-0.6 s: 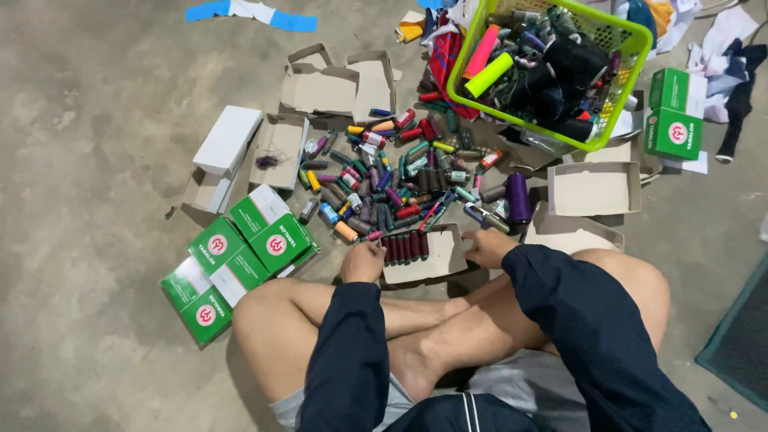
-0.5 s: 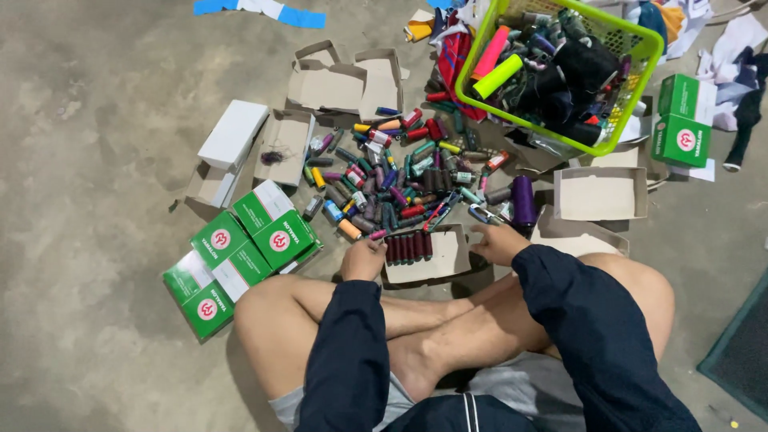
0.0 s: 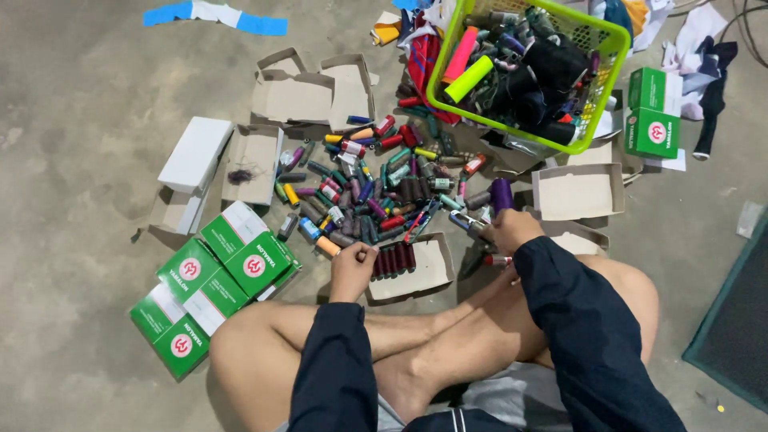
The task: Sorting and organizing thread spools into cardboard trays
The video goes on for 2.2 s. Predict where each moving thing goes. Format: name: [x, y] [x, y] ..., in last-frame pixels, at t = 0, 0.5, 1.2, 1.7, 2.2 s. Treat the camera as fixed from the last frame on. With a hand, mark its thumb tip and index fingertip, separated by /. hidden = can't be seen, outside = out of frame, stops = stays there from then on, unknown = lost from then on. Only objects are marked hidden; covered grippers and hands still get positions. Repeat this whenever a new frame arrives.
right hand: [482, 231]/[492, 228] [467, 257]/[471, 249] [463, 259]/[465, 258] [467, 231]/[470, 229] [474, 242]/[478, 219]

